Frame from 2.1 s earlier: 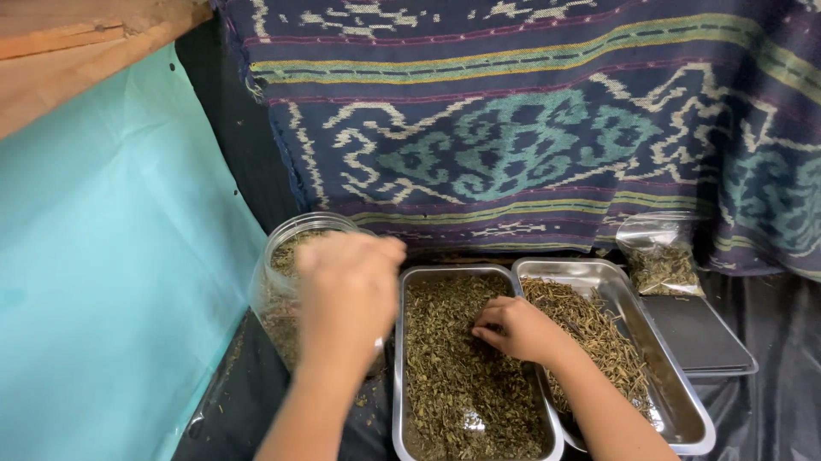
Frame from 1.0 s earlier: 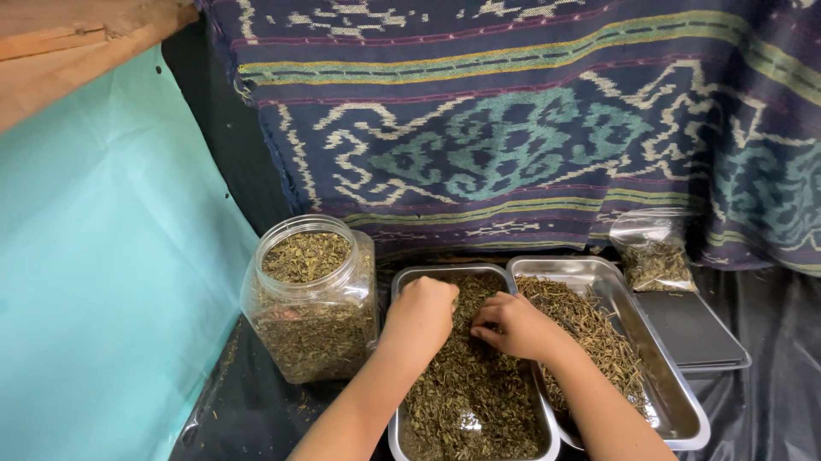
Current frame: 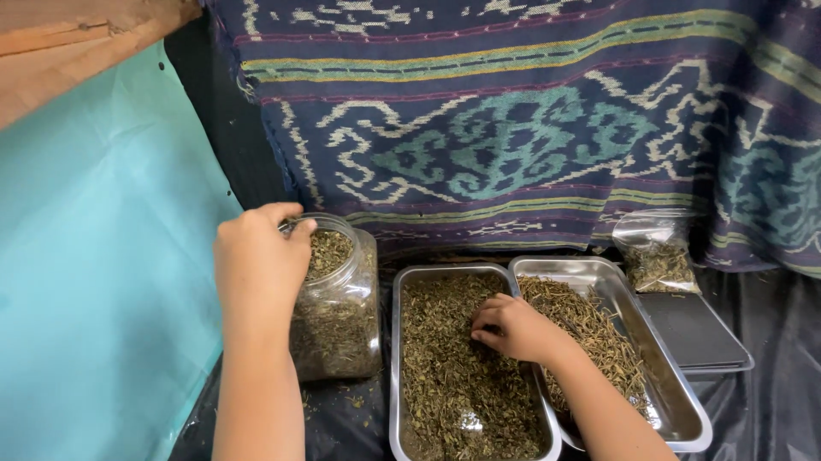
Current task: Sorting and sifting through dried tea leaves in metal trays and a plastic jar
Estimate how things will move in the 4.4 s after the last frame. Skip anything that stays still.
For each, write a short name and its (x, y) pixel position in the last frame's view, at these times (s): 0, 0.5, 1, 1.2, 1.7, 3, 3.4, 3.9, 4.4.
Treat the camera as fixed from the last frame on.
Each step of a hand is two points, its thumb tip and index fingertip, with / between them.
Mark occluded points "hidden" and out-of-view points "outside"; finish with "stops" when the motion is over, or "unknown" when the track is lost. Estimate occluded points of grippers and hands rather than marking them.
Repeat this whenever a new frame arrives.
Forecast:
pinch of dried tea leaves: hidden hidden hidden (448, 312) (435, 259) hidden hidden hidden hidden
pinch of dried tea leaves: hidden hidden hidden hidden hidden hidden hidden (455, 297) (425, 250)
left hand: (304, 225)/(297, 210) (448, 353)/(448, 328) (425, 341)/(434, 346) (441, 326)/(444, 319) (437, 271)/(446, 260) (453, 356)/(442, 340) (450, 356)/(441, 351) (447, 305)/(452, 304) (439, 266)/(441, 247)

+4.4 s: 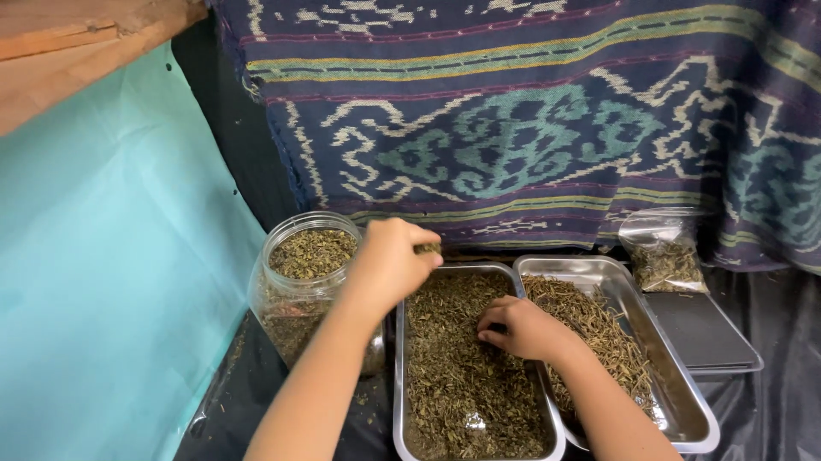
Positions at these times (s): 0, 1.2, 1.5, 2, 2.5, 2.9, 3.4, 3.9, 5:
pinch of dried tea leaves: hidden hidden hidden hidden (463, 296) (397, 226) (309, 214) hidden hidden
left hand: (442, 264)/(444, 245) (420, 262)/(427, 276) (464, 350)/(446, 347) (440, 341)/(451, 339) (458, 306)/(470, 307) (410, 247)/(424, 229) (321, 219)/(327, 204) (434, 351)/(435, 349) (450, 295)/(462, 293)

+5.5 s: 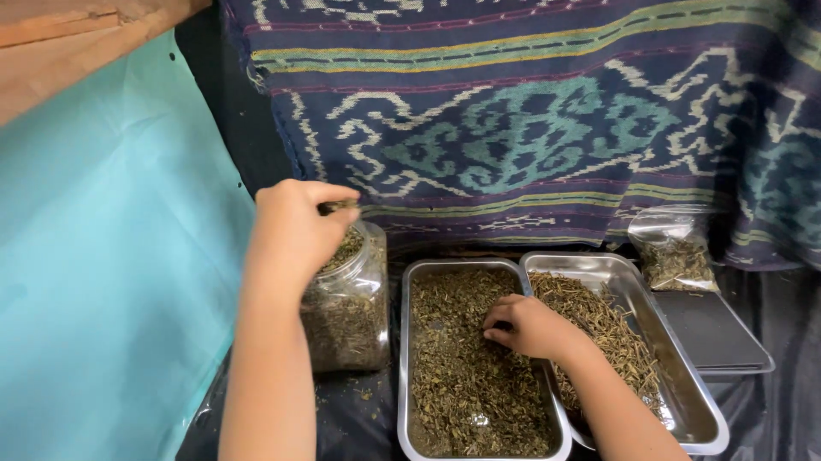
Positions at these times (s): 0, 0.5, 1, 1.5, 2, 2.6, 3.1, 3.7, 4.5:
pinch of dried tea leaves: hidden hidden hidden hidden hidden hidden hidden (464, 318) (334, 227)
left hand: (348, 222)/(362, 205) (384, 232)/(397, 228) (472, 383)/(448, 342) (452, 348)/(453, 345) (428, 254)/(445, 243) (352, 212)/(360, 209) (457, 376)/(459, 345) (459, 323)/(470, 325) (350, 225)/(342, 215)
right hand: (485, 334)/(487, 333) (484, 333)/(488, 335) (477, 348)/(465, 336) (487, 339)/(487, 328) (485, 339)/(483, 328) (482, 339)/(482, 332) (485, 341)/(479, 325) (483, 340)/(483, 333) (482, 340)/(483, 332)

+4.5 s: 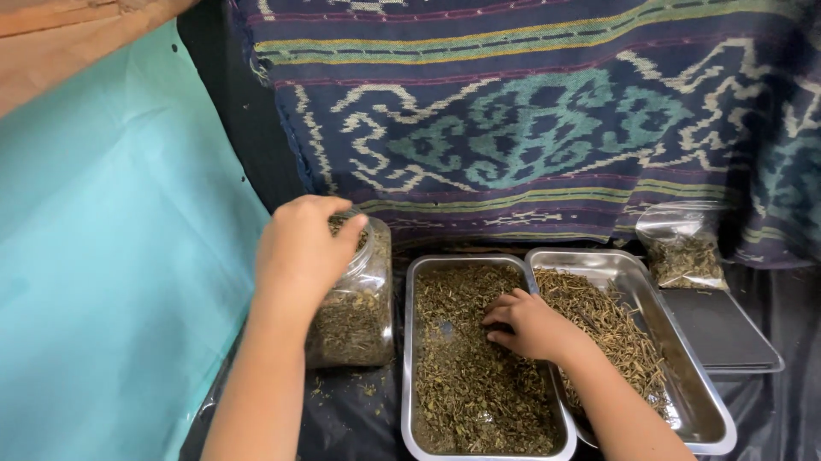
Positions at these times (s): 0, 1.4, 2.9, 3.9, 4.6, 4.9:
left hand: (356, 219)/(348, 209) (467, 298)/(478, 294) (455, 406)/(450, 366) (396, 236)/(416, 223) (412, 251)/(420, 243) (457, 319)/(456, 292)
right hand: (488, 336)/(489, 328) (489, 338)/(491, 330) (490, 340)/(484, 324) (489, 339)/(488, 330) (485, 328)/(461, 317) (513, 305)/(491, 298)

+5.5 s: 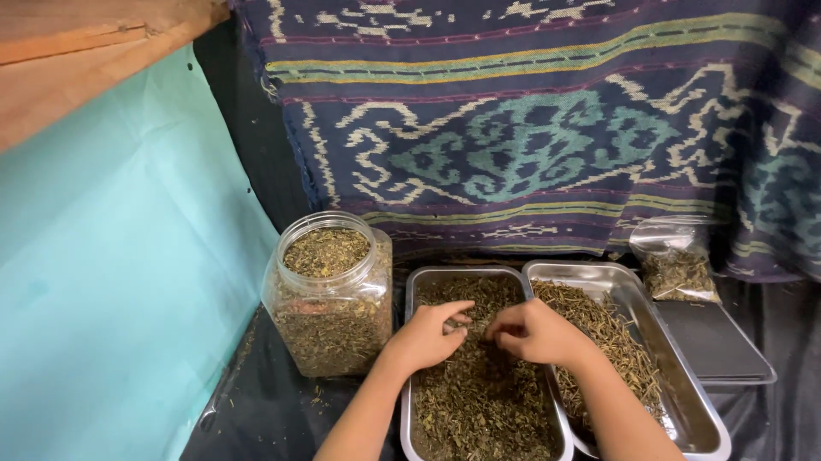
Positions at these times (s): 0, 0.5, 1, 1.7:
left hand: (464, 329)/(470, 303) (435, 330)/(465, 298) (443, 328)/(466, 317) (479, 341)/(479, 338)
right hand: (497, 339)/(489, 340) (487, 354)/(477, 348) (495, 336)/(490, 333) (487, 343)/(483, 337)

